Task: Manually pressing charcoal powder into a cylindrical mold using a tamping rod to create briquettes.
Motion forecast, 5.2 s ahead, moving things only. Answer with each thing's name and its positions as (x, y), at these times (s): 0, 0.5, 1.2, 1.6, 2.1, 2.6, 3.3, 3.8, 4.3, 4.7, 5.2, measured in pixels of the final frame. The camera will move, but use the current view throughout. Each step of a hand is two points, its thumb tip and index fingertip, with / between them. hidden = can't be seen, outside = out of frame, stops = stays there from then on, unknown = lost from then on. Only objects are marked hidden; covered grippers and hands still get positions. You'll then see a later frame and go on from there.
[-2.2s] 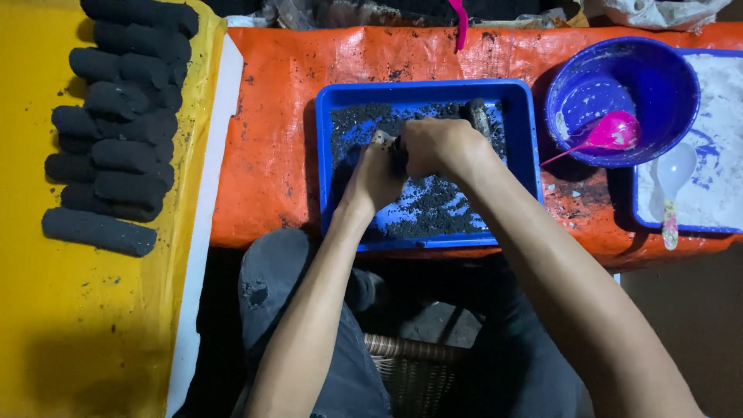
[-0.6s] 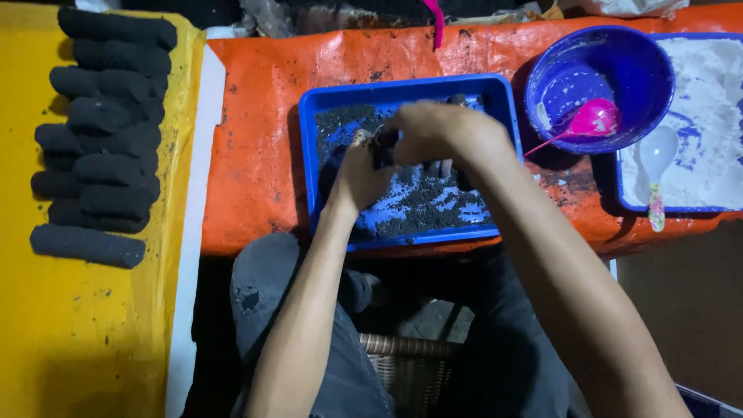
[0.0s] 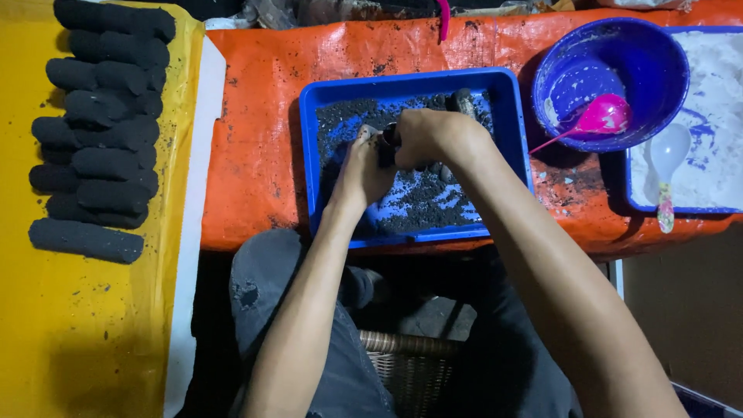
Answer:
dark tamping rod: (466, 108) (466, 108) (466, 108) (466, 108) (466, 108) (466, 108) (470, 133) (443, 133) (394, 131) (390, 134) (394, 130)
left hand: (396, 160)/(395, 151) (395, 156)/(392, 155) (396, 159)/(393, 158) (391, 164)/(393, 160) (395, 163)/(398, 155) (394, 160)/(396, 157) (401, 165)/(390, 154) (399, 161)/(389, 167) (399, 165)/(394, 159) stops
right hand: (402, 160)/(411, 158) (394, 164)/(404, 162) (395, 161)/(400, 151) (382, 171)/(399, 156) (387, 165)/(403, 159) (380, 172)/(400, 153) (461, 158)/(486, 150) (455, 135)/(456, 112) (424, 101)/(444, 120) (421, 120)/(434, 116) (418, 98)/(438, 106)

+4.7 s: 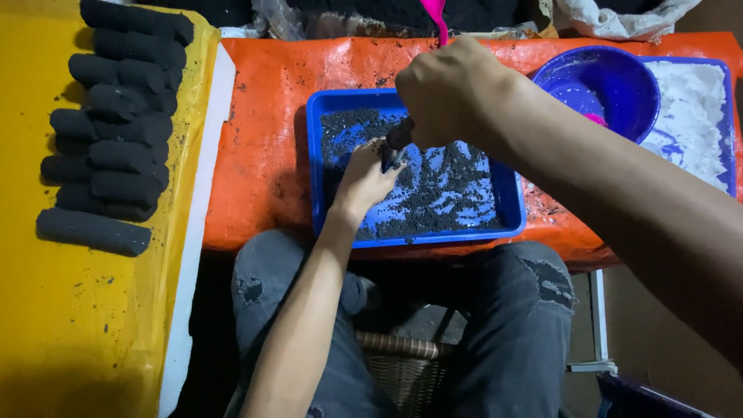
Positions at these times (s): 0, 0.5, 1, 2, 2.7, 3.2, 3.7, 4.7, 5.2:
dark tamping rod: (404, 131) (408, 128) (400, 142) (394, 130) (389, 121) (403, 132) (396, 123) (393, 129) (384, 124)
left hand: (404, 164)/(398, 158) (405, 167)/(399, 160) (405, 167)/(400, 161) (401, 163)/(398, 158) (404, 159)/(399, 162) (403, 165)/(395, 159) (405, 167)/(399, 173) (405, 169)/(392, 177) (405, 167)/(398, 161)
right hand: (432, 120)/(445, 116) (430, 100)/(449, 108) (416, 123)/(432, 129) (400, 80)/(423, 104) (397, 88)/(409, 109) (402, 101)/(417, 109) (399, 97)/(415, 110) (380, 96)/(408, 108) (380, 115)/(398, 111)

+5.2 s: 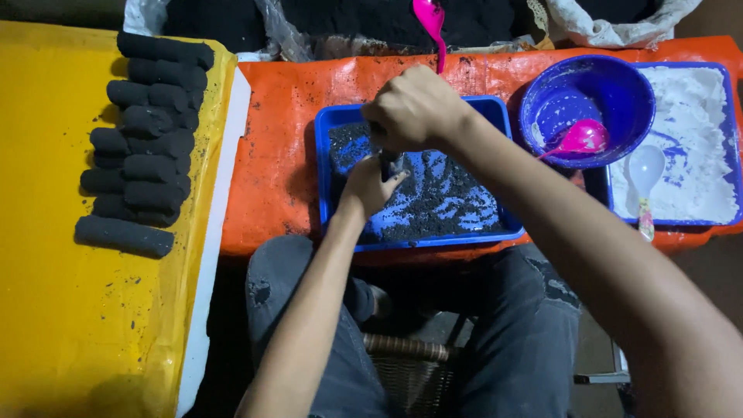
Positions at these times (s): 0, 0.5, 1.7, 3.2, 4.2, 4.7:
metal cylindrical mold tube: (389, 166) (399, 165) (402, 182) (416, 194) stops
dark tamping rod: (381, 134) (462, 153) (428, 240) (441, 252) (431, 252) (432, 253)
left hand: (404, 174)/(399, 169) (398, 170)/(386, 147) (386, 144)/(406, 156) (429, 161)/(424, 178) (434, 178)/(425, 187) (433, 179)/(423, 190)
right hand: (377, 125)/(393, 122) (483, 129)/(490, 144) (419, 256)/(430, 244) (427, 261)/(445, 263) (425, 255)/(425, 281) (423, 252)/(424, 278)

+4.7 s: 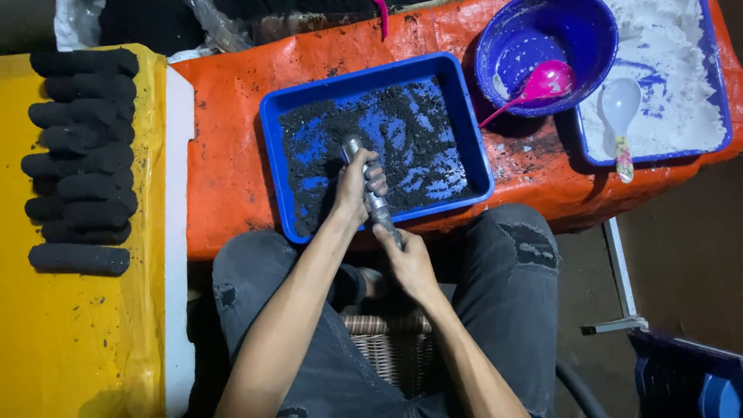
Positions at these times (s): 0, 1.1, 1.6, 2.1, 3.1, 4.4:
metal cylindrical mold tube: (363, 174) (368, 176) (372, 177) (366, 173) (350, 152) (353, 151)
dark tamping rod: (388, 229) (389, 228) (389, 228) (390, 220) (378, 174) (381, 171)
short charcoal briquette: hidden (354, 134) (358, 133) (344, 126) (312, 125) (314, 124)
left hand: (377, 152)/(368, 165) (383, 155)/(376, 167) (388, 158)/(380, 172) (380, 148)/(372, 164) (354, 130)/(353, 140) (355, 125)/(358, 139)
right hand: (378, 230)/(384, 256) (362, 234)/(375, 248) (372, 241)/(379, 246) (368, 235)/(377, 235) (367, 194)/(381, 174) (362, 189)/(380, 166)

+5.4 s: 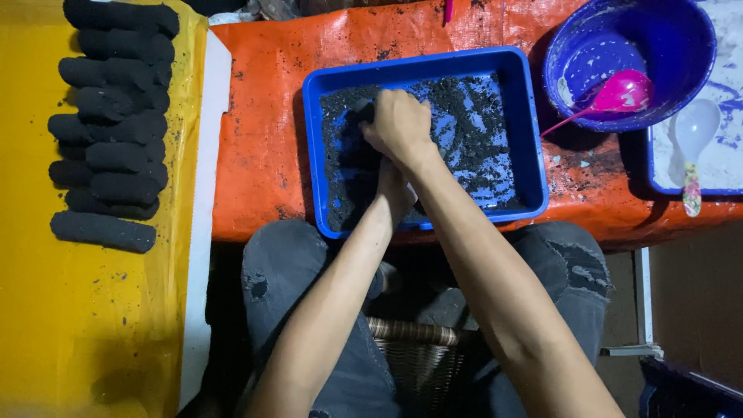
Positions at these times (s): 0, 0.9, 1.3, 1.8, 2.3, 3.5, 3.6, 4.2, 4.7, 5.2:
metal cylindrical mold tube: hidden (429, 143) (446, 129) (431, 132) (430, 129) (431, 131) (432, 131) (431, 124) (441, 142) (443, 142)
dark tamping rod: hidden (459, 183) (482, 164) hidden hidden hidden hidden hidden (478, 116) (478, 117)
short charcoal briquette: (365, 111) (394, 79) (438, 86) (414, 119) (411, 120) (409, 119) (409, 119) (368, 124) (188, 175) (64, 298)
left hand: (411, 136)/(409, 142) (436, 142)/(413, 125) (431, 145)/(402, 95) (424, 156)/(407, 91) (428, 146)/(408, 93) (422, 150)/(405, 89) (421, 150)/(404, 89) (380, 152)/(355, 85) (223, 194)/(154, 117) (111, 302)/(23, 261)
right hand: (366, 126)/(383, 118) (388, 85)/(395, 100) (431, 85)/(431, 106) (411, 121)/(417, 131) (407, 123)/(413, 137) (410, 122)/(415, 134) (407, 125)/(415, 138) (441, 97)/(429, 123) (457, 103)/(448, 127) (456, 103)/(461, 134)

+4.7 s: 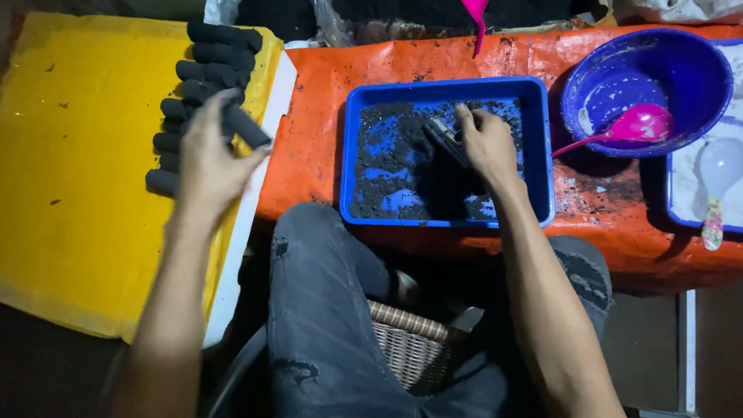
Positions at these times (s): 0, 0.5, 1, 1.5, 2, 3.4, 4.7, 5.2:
metal cylindrical mold tube: (446, 139) (447, 140) (447, 140) (447, 140) (450, 138) (391, 148) (387, 148) (369, 127)
dark tamping rod: (478, 120) (478, 121) (477, 120) (477, 122) hidden (458, 139) (461, 140) (495, 117)
short charcoal briquette: (246, 127) (152, 206) (178, 208) (180, 207) (206, 191) stops
left hand: (268, 152)/(233, 88) (179, 220)/(133, 179) (203, 219)/(158, 185) (203, 213)/(155, 183) (226, 183)/(209, 146) (399, 166)/(389, 157) (396, 170)/(389, 164) (366, 150)/(386, 129)
right hand: (458, 106)/(454, 129) (458, 106)/(465, 135) (458, 108)/(465, 135) (457, 110)/(468, 139) (456, 150)/(487, 127) (482, 148)/(473, 124) (477, 154)/(474, 136) (505, 126)/(517, 125)

